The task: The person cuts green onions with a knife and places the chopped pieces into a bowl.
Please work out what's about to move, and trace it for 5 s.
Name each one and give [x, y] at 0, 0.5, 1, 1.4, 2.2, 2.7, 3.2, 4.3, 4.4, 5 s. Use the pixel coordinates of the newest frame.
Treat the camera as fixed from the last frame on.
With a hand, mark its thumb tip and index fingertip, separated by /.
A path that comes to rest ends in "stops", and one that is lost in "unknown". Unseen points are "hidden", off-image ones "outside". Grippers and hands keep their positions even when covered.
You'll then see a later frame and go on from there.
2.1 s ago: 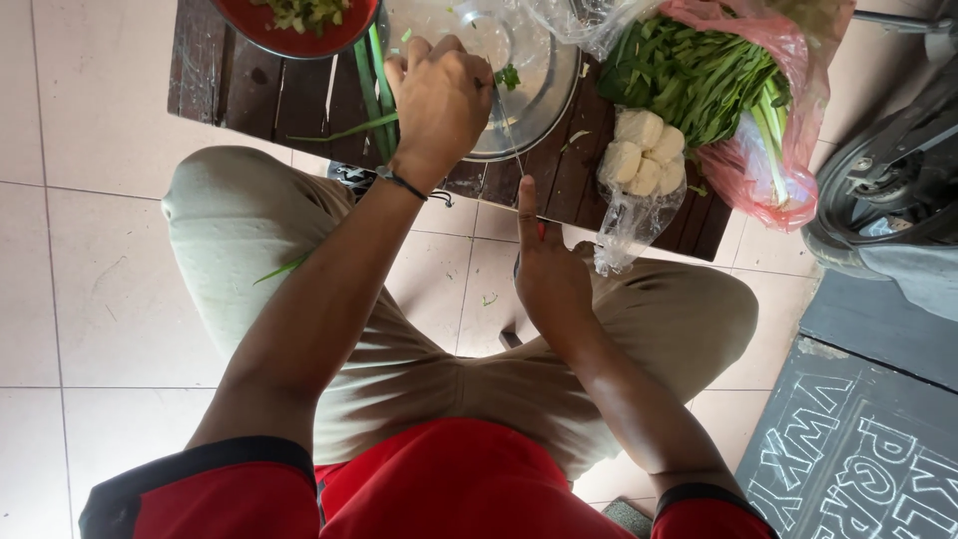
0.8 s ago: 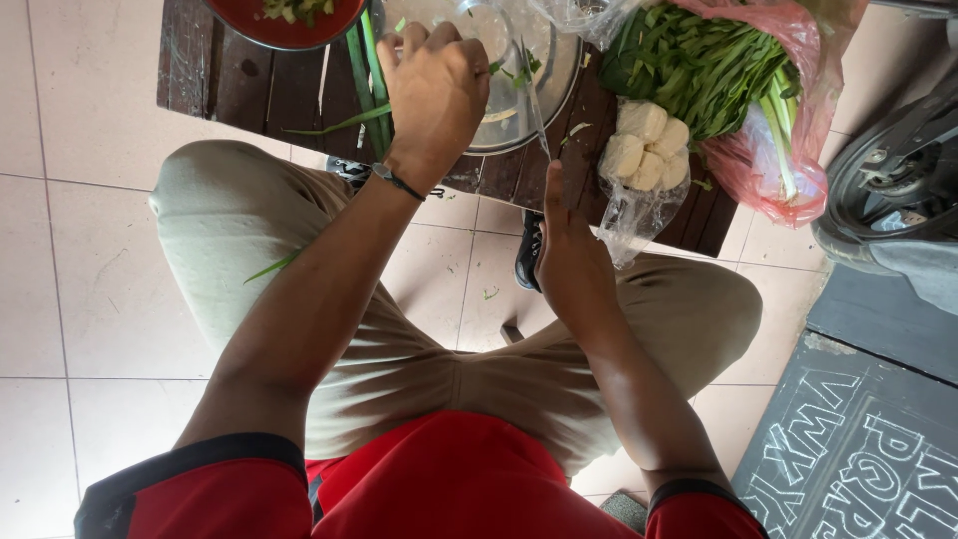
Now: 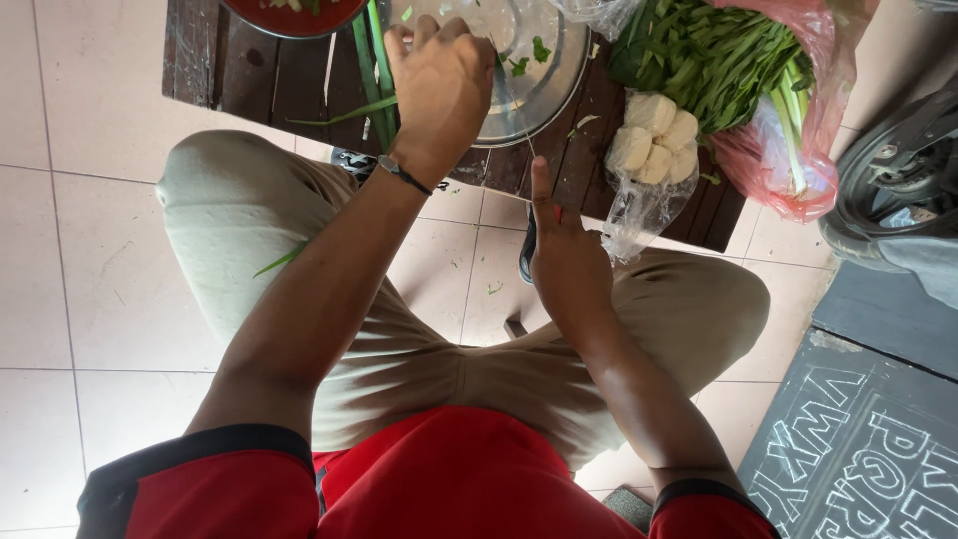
right hand: [550, 224]/[541, 161] [551, 223]/[545, 162] [544, 216]/[559, 154] [539, 226]/[551, 163] [548, 248]/[552, 176] [543, 243]/[540, 170] [544, 227]/[542, 158] [543, 229]/[557, 163] [543, 229]/[556, 164] [543, 247]/[545, 172]

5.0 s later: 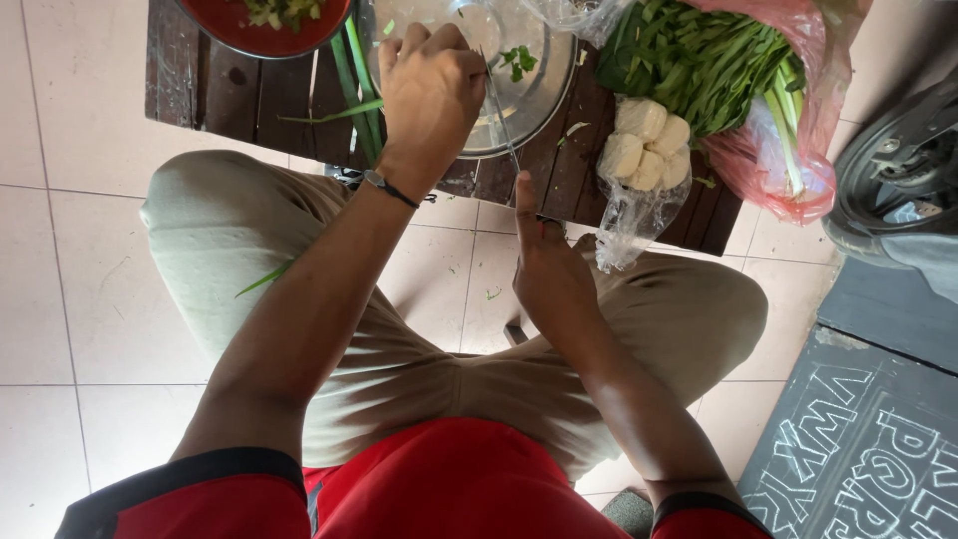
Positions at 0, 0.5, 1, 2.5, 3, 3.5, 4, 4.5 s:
red-handled kitchen knife: [512, 151] [514, 155] [510, 145] [514, 164] [554, 153] [551, 155] [544, 159] [528, 155]
long green onion stalk: [371, 105] [370, 106] [369, 102] [362, 122] [362, 113] [360, 115] [354, 118] [366, 158]
left hand: [483, 69]/[482, 77] [479, 65]/[476, 73] [466, 70]/[478, 73] [463, 73]/[466, 77] [481, 79]/[466, 66] [480, 66]/[464, 66] [471, 65]/[464, 64] [479, 76]/[470, 66]
right hand: [531, 253]/[530, 178] [534, 252]/[530, 184] [530, 248]/[527, 171] [532, 253]/[536, 190] [553, 239]/[573, 170] [553, 243]/[572, 172] [551, 241]/[565, 169] [532, 224]/[546, 157]

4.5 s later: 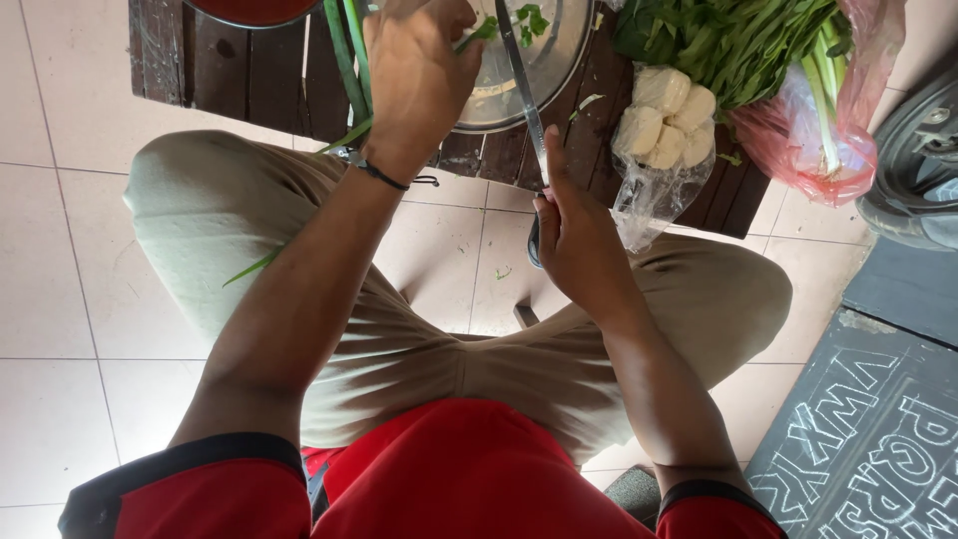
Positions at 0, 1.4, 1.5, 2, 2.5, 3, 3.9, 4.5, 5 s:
red-handled kitchen knife: [534, 126] [542, 159] [549, 146] [571, 124] [556, 133] [543, 134] [542, 137] [546, 139] [558, 137]
long green onion stalk: [361, 129] [387, 167] [383, 148] [376, 127] [375, 126] [372, 128] [374, 143] [366, 100] outside
left hand: [483, 37]/[473, 25] [494, 106]/[487, 108] [497, 80]/[491, 86] [492, 44]/[491, 37] [492, 44]/[490, 43] [485, 33]/[484, 45] [490, 48]/[485, 49] [482, 45]/[475, 53] outside
right hand: [537, 201]/[554, 128] [539, 224]/[561, 156] [550, 216]/[567, 150] [585, 202]/[591, 127] [580, 212]/[578, 143] [566, 215]/[562, 147] [579, 233]/[562, 161] [570, 245]/[568, 165] [580, 234]/[580, 160]

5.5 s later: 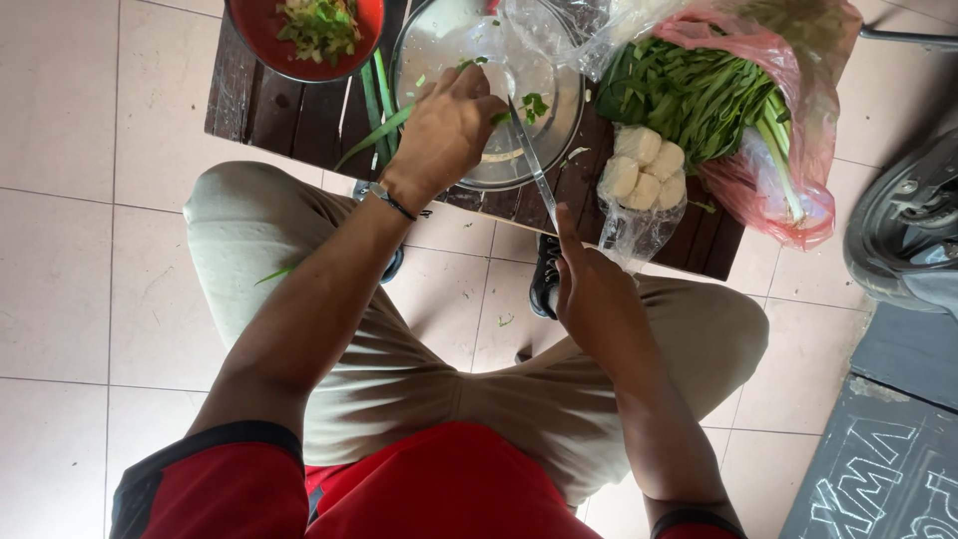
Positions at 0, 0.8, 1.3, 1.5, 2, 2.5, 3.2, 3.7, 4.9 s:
red-handled kitchen knife: [543, 186] [551, 179] [624, 149] [606, 144] [601, 147] [647, 145] [650, 149] [661, 166] [664, 173]
long green onion stalk: [395, 121] [415, 112] stops
left hand: [503, 117]/[502, 114] [499, 103]/[499, 103] [542, 175]/[551, 153] [548, 180]/[558, 154] [553, 194]/[556, 170] [550, 163]/[561, 156] [537, 100]/[541, 92] [527, 111]/[548, 90] unknown
right hand: [557, 266]/[565, 206] [549, 252]/[571, 193] [567, 192]/[597, 180] [555, 189]/[581, 175] [558, 191]/[576, 183] [575, 181]/[609, 175] [598, 180]/[618, 181] [603, 200]/[626, 200] [603, 211]/[625, 209]

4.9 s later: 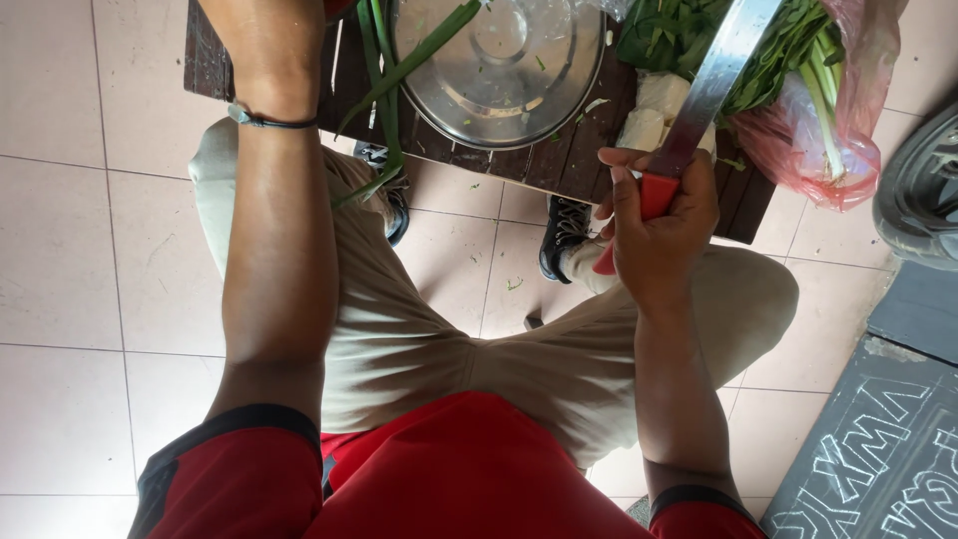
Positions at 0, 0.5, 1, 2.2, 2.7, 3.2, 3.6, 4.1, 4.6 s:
red-handled kitchen knife: [690, 123] [682, 127] [638, 126] [548, 138] [544, 133] [546, 131] [574, 109] [583, 110] [584, 113]
long green onion stalk: [413, 61] [413, 61] [451, 19] [389, 139] [501, 47] [495, 35] [399, 58] stops
right hand: [619, 168]/[645, 166] [616, 169]/[639, 167] [604, 180]/[621, 170] [574, 220]/[567, 148] [575, 230]/[563, 152] [572, 226]/[567, 149] [583, 210]/[596, 131] [587, 203]/[606, 127] [589, 205]/[607, 132]

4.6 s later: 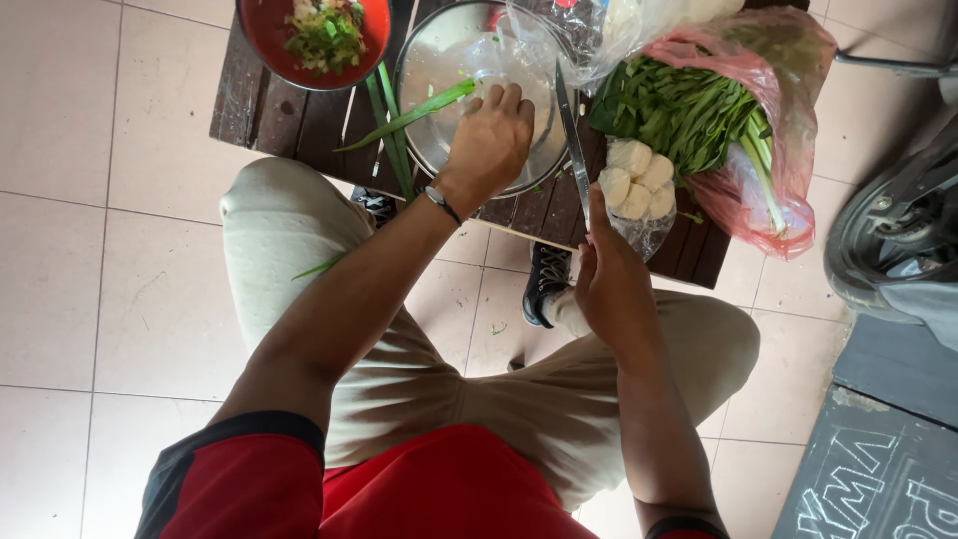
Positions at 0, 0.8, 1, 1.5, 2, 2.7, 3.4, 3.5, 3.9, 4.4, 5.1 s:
red-handled kitchen knife: [578, 166] [569, 155] [565, 157] [566, 157] [565, 155] [565, 159] [551, 170] [546, 172] [539, 180] [537, 192] [532, 188]
long green onion stalk: [410, 117] [410, 117] [410, 117] [410, 117] [410, 117] [410, 117] [404, 162] [409, 162] [412, 186] [400, 205] [413, 192]
left hand: [516, 130]/[517, 122] outside outside outside outside outside [500, 113]/[493, 109] [508, 128]/[501, 121] [502, 122]/[501, 125] stops
right hand: [581, 246]/[598, 183] [580, 241]/[591, 177] [576, 241]/[586, 179] [578, 244]/[587, 180] [580, 244]/[589, 177] [579, 247]/[587, 181] [565, 256]/[573, 190] [563, 254]/[567, 190] [557, 259]/[559, 197] [561, 288]/[555, 210] [549, 285]/[549, 211]

